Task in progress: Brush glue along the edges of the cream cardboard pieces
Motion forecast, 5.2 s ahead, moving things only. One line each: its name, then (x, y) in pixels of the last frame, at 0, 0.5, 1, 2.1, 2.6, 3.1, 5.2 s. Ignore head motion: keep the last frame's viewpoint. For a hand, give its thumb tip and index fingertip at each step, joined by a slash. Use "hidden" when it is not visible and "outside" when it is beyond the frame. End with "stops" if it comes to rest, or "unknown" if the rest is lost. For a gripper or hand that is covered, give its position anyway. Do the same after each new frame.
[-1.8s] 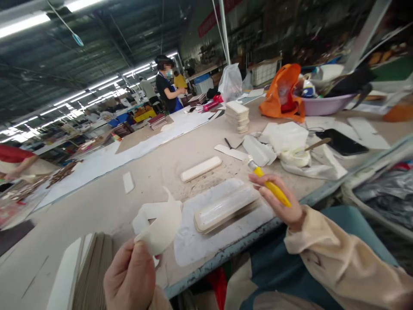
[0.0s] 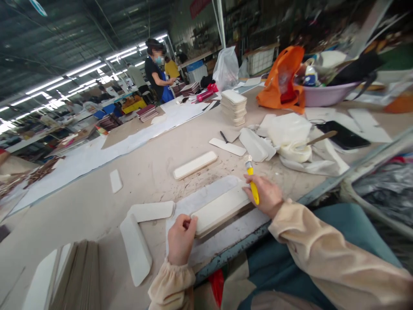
yellow-handled glue brush: (253, 185) (228, 209) (257, 188) (274, 178) (270, 180) (272, 181) (259, 159)
thin white rounded strip: (221, 208) (219, 209) (220, 209) (263, 237) (266, 232) (266, 234) (214, 190)
cream cardboard piece: hidden hidden hidden (260, 238) (263, 233) (264, 236) (214, 193)
left hand: (195, 218)/(192, 224) (197, 217)/(191, 215) (195, 217)/(189, 214) unknown
right hand: (246, 187)/(247, 183) (222, 227)/(225, 216) (247, 191)/(253, 187) (257, 181)/(266, 178) (253, 183)/(263, 180) (256, 182)/(265, 180) (245, 167)/(254, 162)

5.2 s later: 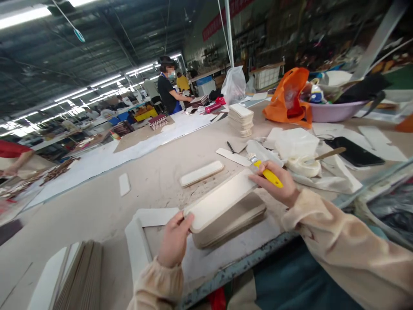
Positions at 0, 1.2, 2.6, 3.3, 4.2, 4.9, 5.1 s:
yellow-handled glue brush: (267, 172) (250, 161) (244, 203) (242, 212) (278, 198) (220, 251) (223, 223)
thin white rounded strip: (221, 200) (200, 173) stops
left hand: (194, 215)/(197, 212) (193, 211)/(188, 194) (212, 242)/(201, 216) (213, 242)/(194, 211) (212, 240)/(197, 213) (211, 241)/(196, 213) (213, 244)/(195, 212)
right hand: (252, 179)/(261, 175) (240, 162)/(243, 162) (235, 200)/(240, 207) (231, 208)/(234, 215) (265, 196)/(269, 200) (212, 246)/(216, 249) (210, 222)/(213, 229)

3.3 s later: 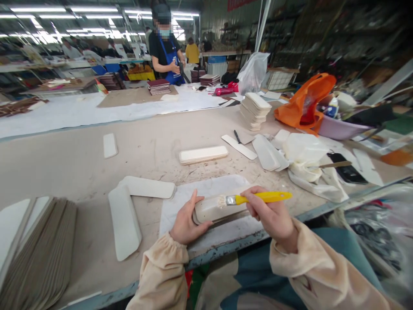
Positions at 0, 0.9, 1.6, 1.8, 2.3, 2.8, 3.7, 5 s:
yellow-handled glue brush: (257, 198) (287, 192) (223, 231) (234, 205) (237, 203) (223, 201) (289, 190) (233, 226)
right hand: (247, 192)/(244, 199) (275, 188)/(275, 193) (217, 225)/(218, 229) (221, 202)/(219, 209) (227, 198)/(227, 207) (218, 196)/(219, 207) (280, 185)/(277, 192) (227, 224)/(225, 221)

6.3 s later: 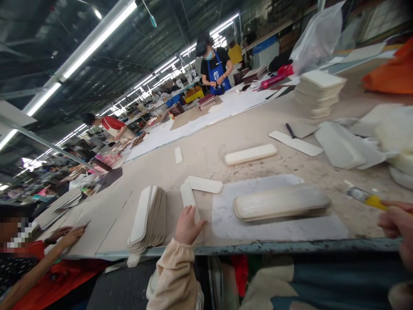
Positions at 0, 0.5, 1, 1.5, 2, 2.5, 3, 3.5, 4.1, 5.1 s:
yellow-handled glue brush: hidden hidden (364, 192) (359, 185) (350, 186) (335, 191) (330, 193) (299, 202) (330, 195) outside
thin white rounded strip: (188, 198) (193, 203) (223, 199) (283, 190) (293, 192) (281, 196) (279, 198) (279, 199) (281, 198) (342, 220)
cream cardboard piece: (281, 201) (281, 201) (281, 201) hidden hidden hidden hidden hidden hidden (311, 219)
left hand: (205, 219)/(197, 206) (193, 219)/(193, 217) unknown

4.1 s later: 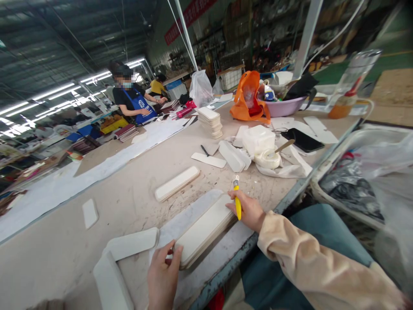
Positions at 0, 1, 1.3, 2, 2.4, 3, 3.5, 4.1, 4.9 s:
yellow-handled glue brush: (237, 201) (258, 184) (261, 183) (260, 184) (258, 184) (256, 187) (259, 188) (262, 188) (198, 161)
thin white rounded strip: (205, 228) (230, 238) (245, 248) (248, 235) (248, 236) (245, 244) (244, 248) (235, 247) (175, 179)
cream cardboard piece: hidden (229, 240) (244, 250) (248, 237) (248, 238) (246, 246) (245, 251) (235, 249) (175, 182)
left hand: (181, 246)/(175, 244) (219, 242)/(218, 251) (235, 248)/(238, 249) (243, 255)/(254, 257) (259, 285)/(256, 269) (254, 289)/(254, 274) (254, 303)/(257, 283) (226, 286)/(229, 280) (156, 189)/(152, 191)
right hand: (229, 205)/(231, 198) (242, 193)/(252, 183) (246, 193)/(254, 182) (242, 189)/(253, 182) (242, 189)/(253, 183) (241, 190)/(250, 186) unknown

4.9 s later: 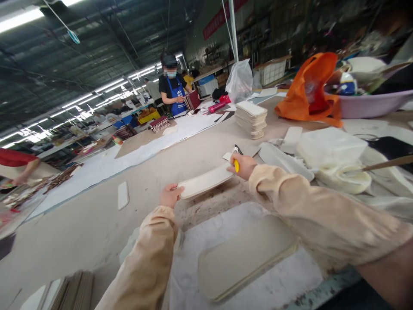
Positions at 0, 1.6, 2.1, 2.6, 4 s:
yellow-handled glue brush: (236, 164) hidden (393, 161) hidden (331, 237)
left hand: (185, 186)/(180, 187) (211, 287)/(200, 251) (211, 285)/(201, 251) (212, 286)/(202, 252) (220, 300)/(194, 248)

